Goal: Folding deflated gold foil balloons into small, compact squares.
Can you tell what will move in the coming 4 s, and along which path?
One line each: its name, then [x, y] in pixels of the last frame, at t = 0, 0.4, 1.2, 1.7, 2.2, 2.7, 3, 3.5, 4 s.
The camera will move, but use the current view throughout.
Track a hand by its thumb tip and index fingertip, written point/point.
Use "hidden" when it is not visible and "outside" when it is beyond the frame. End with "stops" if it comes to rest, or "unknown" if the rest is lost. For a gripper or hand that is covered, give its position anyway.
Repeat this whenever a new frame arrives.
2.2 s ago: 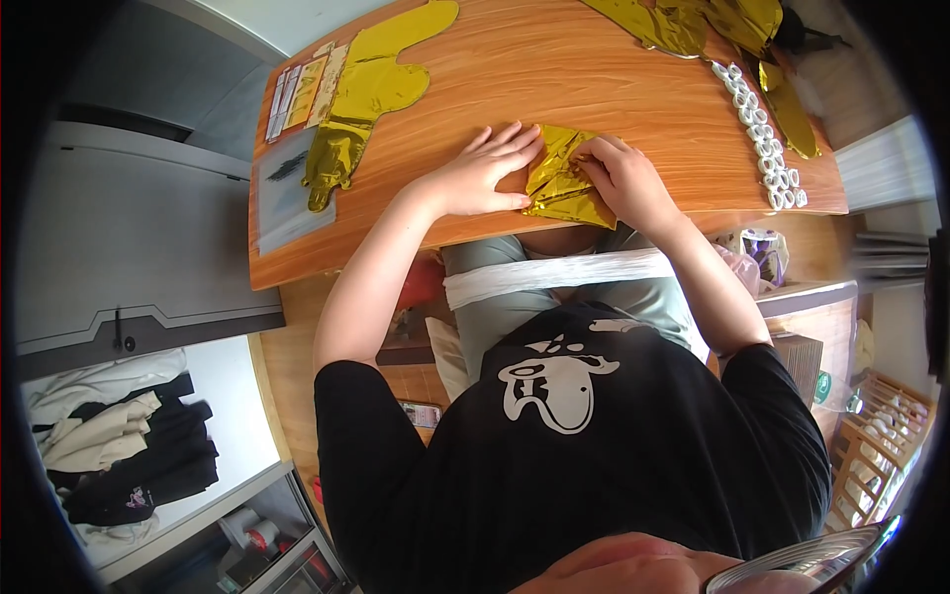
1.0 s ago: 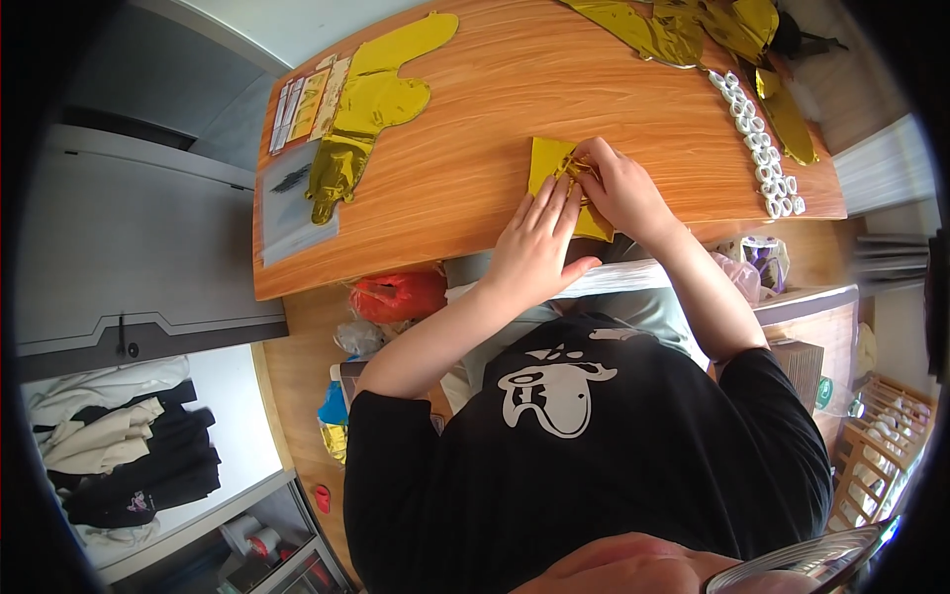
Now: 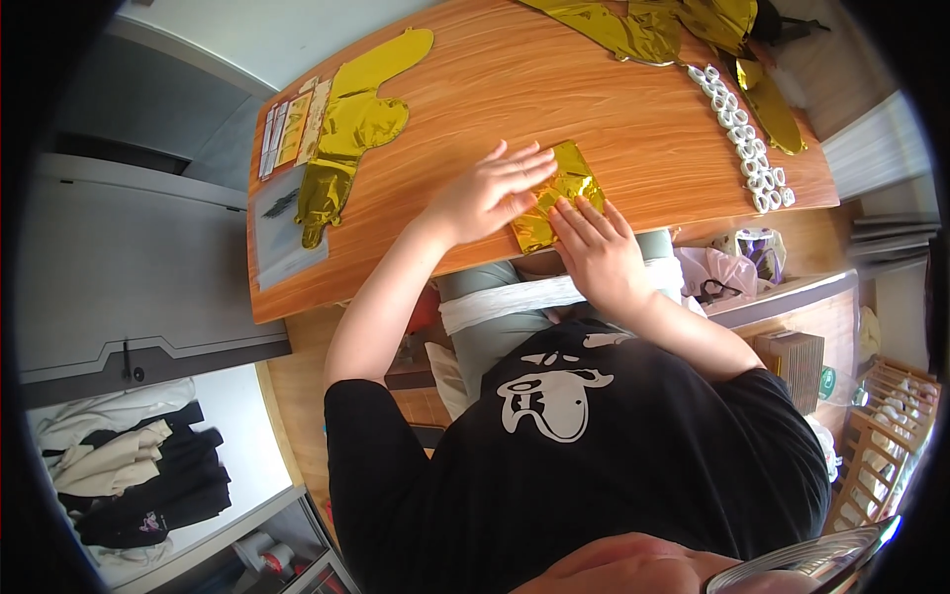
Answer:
left hand: [538, 206]/[556, 168] [549, 224]/[568, 179] [543, 187]/[561, 163] [532, 168]/[529, 165] [534, 168]/[534, 169] [537, 189]/[559, 161] [535, 193]/[562, 165] stops
right hand: [562, 243]/[556, 212] [569, 225]/[564, 211] [604, 183]/[606, 171] [596, 186]/[590, 170] [585, 190]/[574, 174] [607, 199]/[607, 176] [607, 204]/[605, 182] [616, 208]/[616, 194] [615, 215]/[612, 201]

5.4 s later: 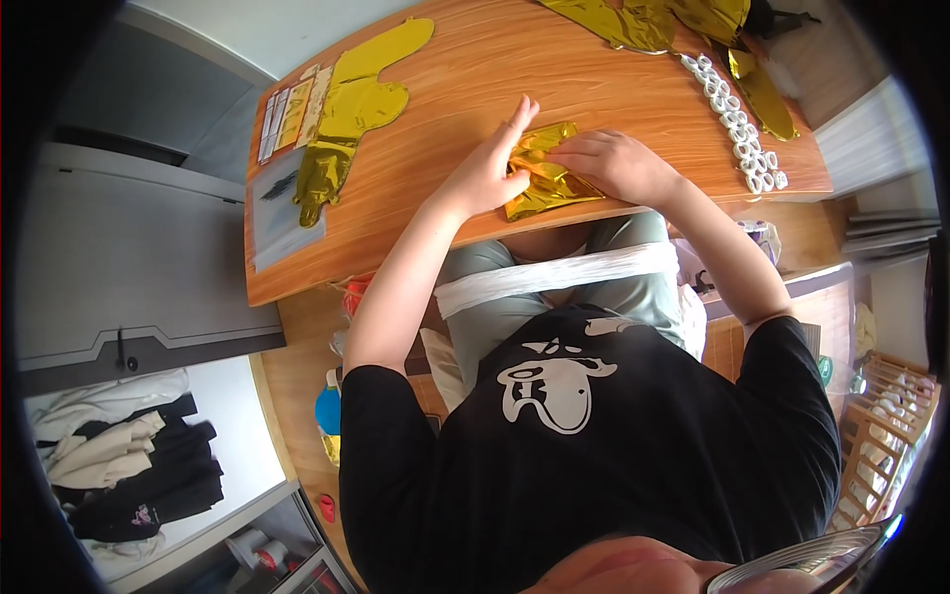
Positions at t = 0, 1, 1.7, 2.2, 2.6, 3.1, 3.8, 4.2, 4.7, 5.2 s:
folded gold foil balloon: [549, 172] [542, 165] [548, 161] [543, 167] [540, 168] [533, 165] [539, 160] [541, 159] [537, 166] [527, 164]
left hand: [533, 172]/[534, 105] [512, 152]/[480, 127] [517, 147]/[509, 119] [512, 159]/[499, 116] [507, 160]/[492, 119] [493, 167]/[473, 137] [506, 143]/[500, 111] [512, 141]/[508, 114] [503, 144]/[493, 114] [489, 174]/[470, 147]
right hand: [581, 172]/[552, 155] [561, 133]/[576, 138] [557, 129]/[568, 135] [555, 159]/[560, 148] [550, 174]/[548, 153] [548, 180]/[541, 154] [564, 130]/[569, 135] [562, 122]/[566, 131] [545, 178]/[539, 154] [545, 177]/[537, 152]

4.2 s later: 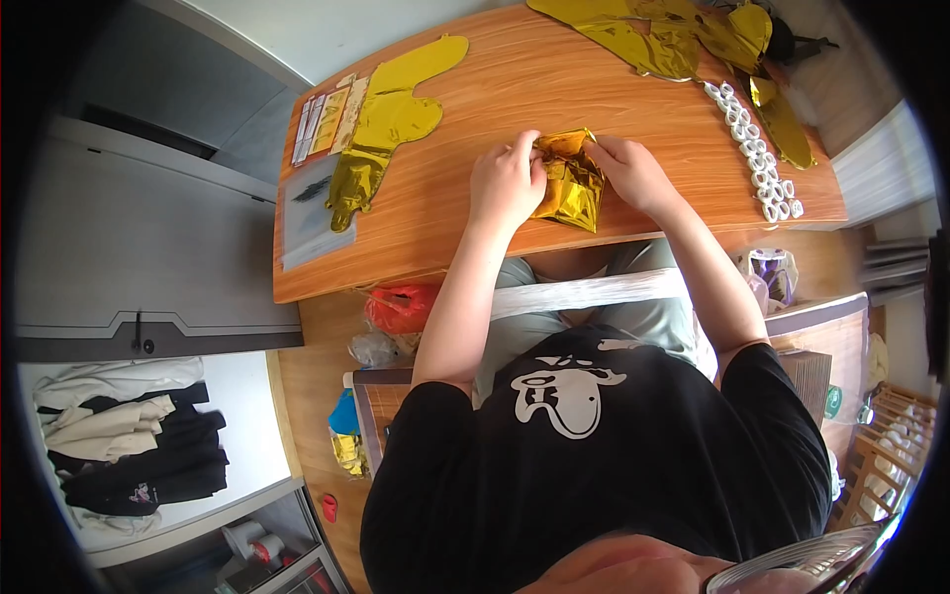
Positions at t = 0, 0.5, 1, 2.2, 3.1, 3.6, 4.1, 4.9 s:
folded gold foil balloon: [566, 181] [562, 188] [552, 185] [550, 190] [550, 192] stops
left hand: [538, 163]/[536, 136] [529, 165]/[521, 135] [516, 193]/[498, 166] [503, 217]/[495, 200] [511, 208]/[508, 198] [513, 214]/[505, 207] [506, 245]/[504, 226] [518, 246]/[512, 223]
right hand: [587, 146]/[591, 155] [569, 200]/[564, 177] [569, 199]/[562, 175] [573, 198]/[564, 179] [572, 198]/[561, 178] [536, 201]/[517, 186] [546, 206]/[514, 198] [548, 206]/[534, 198]

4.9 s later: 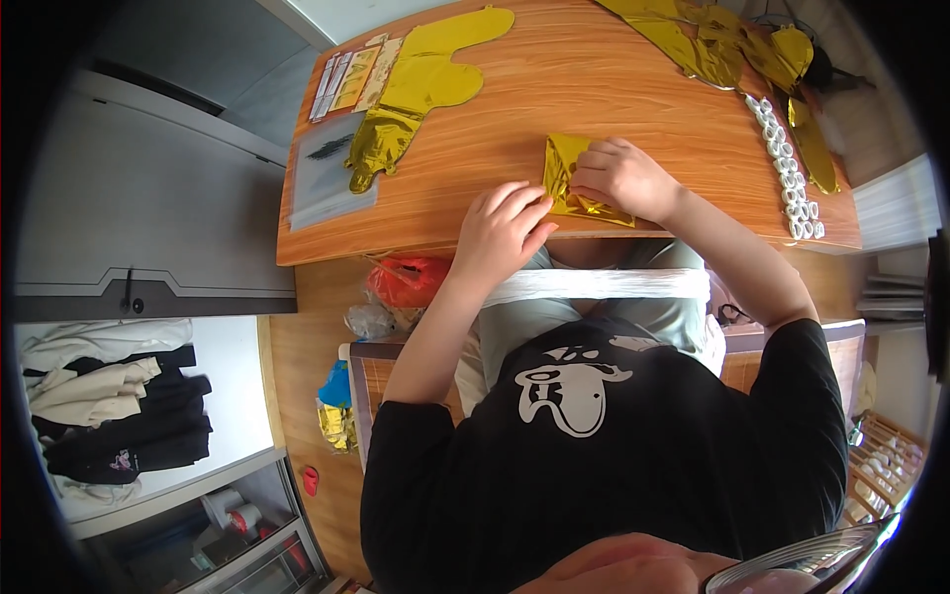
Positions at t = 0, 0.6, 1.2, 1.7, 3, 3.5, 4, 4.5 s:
folded gold foil balloon: [585, 180] [581, 185] [589, 187] [585, 187] [586, 195] [613, 200] [607, 199] [694, 212]
printed card with gray back: [344, 82] [344, 82] [344, 82] [344, 82] [344, 82] [344, 79] [358, 12] [582, 137]
left hand: [551, 227]/[548, 203] [565, 206]/[579, 177] [559, 207]/[574, 176] [557, 207]/[574, 178] [503, 120]/[505, 106] [393, 80]/[379, 80] [322, 42]/[319, 35] [540, 159]/[534, 130]
right hand: [585, 191]/[572, 180] [600, 226]/[584, 197] [651, 207]/[643, 188] [626, 226]/[618, 199] [611, 242]/[578, 221] [637, 246]/[605, 225] [620, 248]/[595, 225] [723, 261]/[718, 234]

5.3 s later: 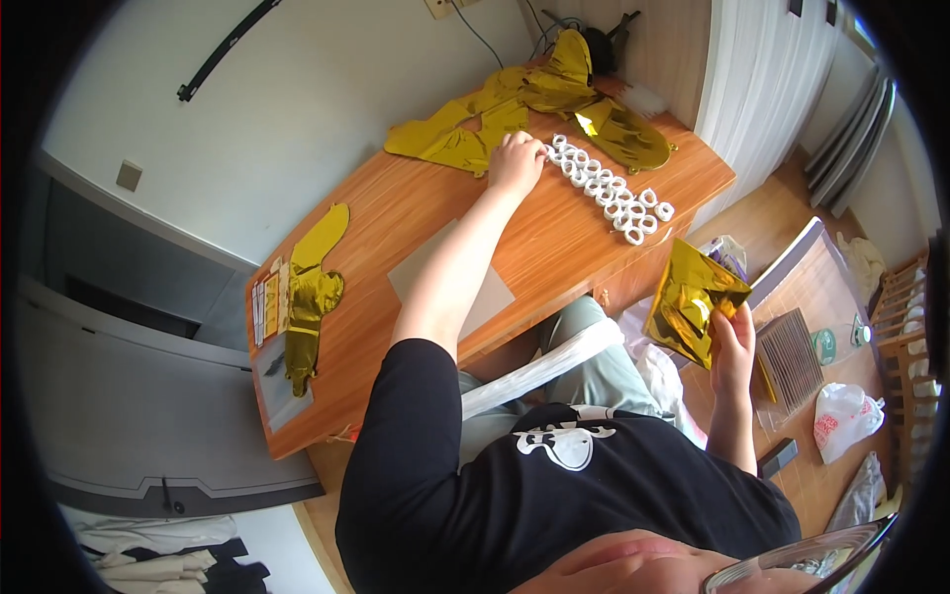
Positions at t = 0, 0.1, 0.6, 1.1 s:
folded gold foil balloon: [695, 301] [703, 309] [540, 268] [470, 284]
printed card with gray back: [454, 285] [454, 285] [454, 287] [462, 309]
small white ribbon coil: [549, 151] [541, 147] [453, 272] hidden
left hand: [541, 154]/[539, 151] [533, 155]/[530, 153] [451, 315]/[422, 270] [463, 336]/[417, 280]
right hand: [717, 312]/[722, 286] [725, 319]/[728, 294] [567, 256]/[553, 235] [474, 271]/[466, 262]

